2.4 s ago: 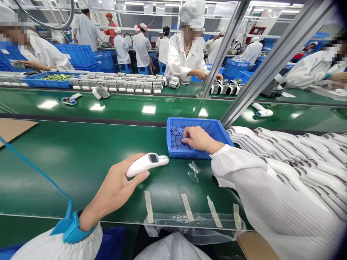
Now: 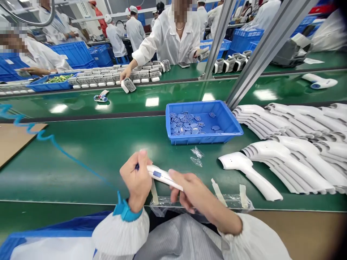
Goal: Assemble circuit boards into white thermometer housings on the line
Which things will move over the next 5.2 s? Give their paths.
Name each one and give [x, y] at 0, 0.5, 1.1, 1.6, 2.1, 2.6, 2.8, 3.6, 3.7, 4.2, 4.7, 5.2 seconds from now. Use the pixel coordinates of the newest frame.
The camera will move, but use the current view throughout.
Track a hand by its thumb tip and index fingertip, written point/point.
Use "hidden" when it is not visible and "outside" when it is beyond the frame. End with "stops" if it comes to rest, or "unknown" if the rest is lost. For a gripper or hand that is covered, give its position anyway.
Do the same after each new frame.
white thermometer with blue trim: [164, 177] [175, 176] [116, 129] [205, 94] stops
thermometer body with circuit board: [101, 96] [101, 96] [101, 96] [121, 89] [130, 88] [189, 160] [195, 165] [197, 171] [198, 175] [182, 169] [177, 157] [179, 161]
white housing half shell: [249, 172] [249, 172] [249, 172] [249, 172] [249, 172] [249, 172] [249, 172] [249, 172] [249, 172] [249, 172] [249, 172] [238, 166]
small blue end cap: hidden [198, 186] [147, 125] hidden hidden hidden hidden hidden hidden hidden hidden hidden
left hand: [144, 154]/[149, 168] [171, 168]/[160, 161] [121, 125]/[119, 135] [130, 93]/[125, 94] [131, 110]/[131, 110] [184, 168]/[175, 156] [179, 168]/[178, 162] [188, 168]/[183, 165] [187, 167]/[185, 165] [180, 166]/[185, 163] [177, 159]/[172, 153] [178, 160]/[177, 154]
right hand: [170, 172]/[172, 188] [176, 180]/[172, 177] [193, 178]/[191, 167] unknown

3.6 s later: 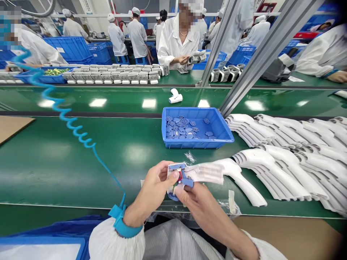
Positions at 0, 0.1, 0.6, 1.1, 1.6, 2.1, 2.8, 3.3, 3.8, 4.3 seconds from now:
thermometer body with circuit board: [191, 176] [192, 180] [177, 173] [173, 161] [175, 164] [168, 162] [158, 189] [166, 193] [161, 184] [143, 160]
white housing half shell: [241, 179] [241, 179] [241, 179] [241, 179] [230, 172] [173, 171] [157, 191] [163, 197] [160, 187] [143, 162]
left hand: [182, 172]/[177, 169] [181, 171]/[179, 169] [174, 170]/[179, 167] [172, 163]/[167, 156] [173, 164]/[172, 158] [177, 168]/[175, 160] [170, 190]/[171, 187] [179, 196]/[179, 187] [168, 187]/[162, 187] [137, 164]/[136, 162]
right hand: [178, 190]/[172, 185] [186, 196]/[184, 202] [190, 166]/[191, 176] [209, 176]/[211, 171] [237, 183]/[242, 174] [188, 172]/[187, 162] [157, 158]/[166, 179] [173, 158]/[181, 185] [168, 152]/[170, 169] [179, 131]/[179, 128]

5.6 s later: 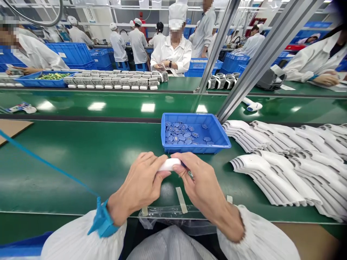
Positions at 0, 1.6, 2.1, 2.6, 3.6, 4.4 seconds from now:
thermometer body with circuit board: [170, 165] [143, 182] [117, 139] [162, 98] stops
white housing half shell: [170, 166] [142, 184] [117, 139] [162, 98] stops
clear plastic film scraps: [188, 166] [188, 166] [188, 166] [202, 177] [194, 165] hidden
left hand: [166, 169]/[169, 164] [136, 150]/[143, 165] [111, 122]/[102, 133] [134, 129]/[131, 130] [135, 134]/[133, 133] [136, 135]/[135, 135]
right hand: [176, 164]/[169, 158] [148, 188]/[152, 193] [189, 171]/[187, 161] [204, 179]/[200, 176] [202, 169]/[196, 156] unknown

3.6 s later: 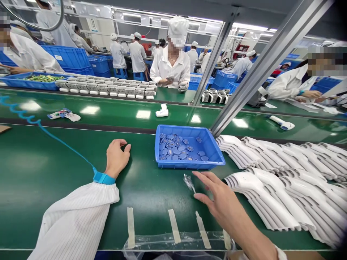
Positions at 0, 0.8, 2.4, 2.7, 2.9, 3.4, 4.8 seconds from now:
thermometer body with circuit board: [64, 115] [64, 115] [101, 131] [161, 210] [172, 221] [172, 233] [188, 237]
left hand: [129, 146]/[127, 145] [129, 146]/[128, 147] [92, 124]/[92, 124] [150, 197]/[147, 184] [166, 215]/[162, 204] [169, 228]/[161, 211] [178, 219]/[177, 222]

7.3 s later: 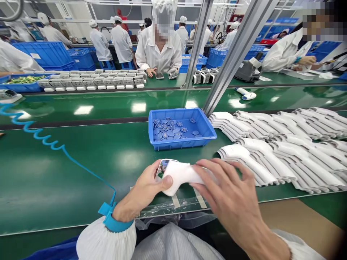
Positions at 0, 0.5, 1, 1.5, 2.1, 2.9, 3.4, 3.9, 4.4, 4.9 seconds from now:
thermometer body with circuit board: [168, 171] [182, 177] [172, 178] [163, 184] [163, 177] [165, 176] [126, 169] [139, 164] [157, 167] [155, 158]
white housing half shell: [177, 176] [178, 179] [165, 185] [156, 188] [156, 183] [158, 181] [123, 173] [136, 165] [155, 166] [154, 158]
small blue end cap: hidden hidden hidden hidden hidden hidden hidden [169, 125] [165, 145] [168, 146]
left hand: [176, 172]/[176, 166] [172, 186]/[172, 165] [174, 190]/[167, 188] [164, 187]/[163, 184] [164, 186]/[167, 183] [163, 184]/[162, 180] [116, 177]/[114, 163] [137, 153]/[140, 158] [161, 158]/[161, 159] [162, 156]/[163, 149]
right hand: [197, 177]/[196, 168] [182, 190]/[183, 192] [173, 179]/[170, 175] [153, 152]/[164, 175] [153, 155]/[164, 179] [150, 157]/[159, 174] [174, 125]/[173, 124] [168, 127]/[165, 125] [168, 148]/[164, 142] [168, 150]/[163, 137]

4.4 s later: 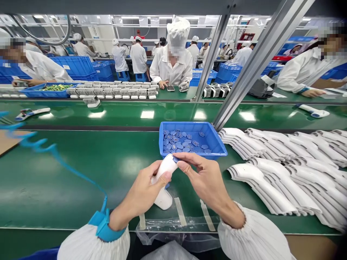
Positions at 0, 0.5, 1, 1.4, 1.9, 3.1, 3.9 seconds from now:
thermometer body with circuit board: [164, 178] [163, 169] [171, 172] [169, 184] [170, 185] [165, 187] [149, 111]
white housing half shell: [164, 178] [163, 170] [171, 173] [169, 186] [170, 187] [164, 189] [149, 111]
small blue end cap: [176, 159] [179, 160] hidden hidden hidden [186, 203] hidden
left hand: [172, 171]/[171, 171] [172, 170]/[173, 162] [171, 175]/[170, 171] [159, 165]/[153, 183] [164, 161]/[156, 179] [157, 182]/[155, 173] [132, 119]/[130, 119]
right hand: [179, 162]/[175, 156] [178, 164]/[174, 150] [178, 170]/[171, 165] [172, 190]/[170, 187] [170, 192]/[169, 188] [171, 194]/[169, 187] [209, 192]/[206, 186]

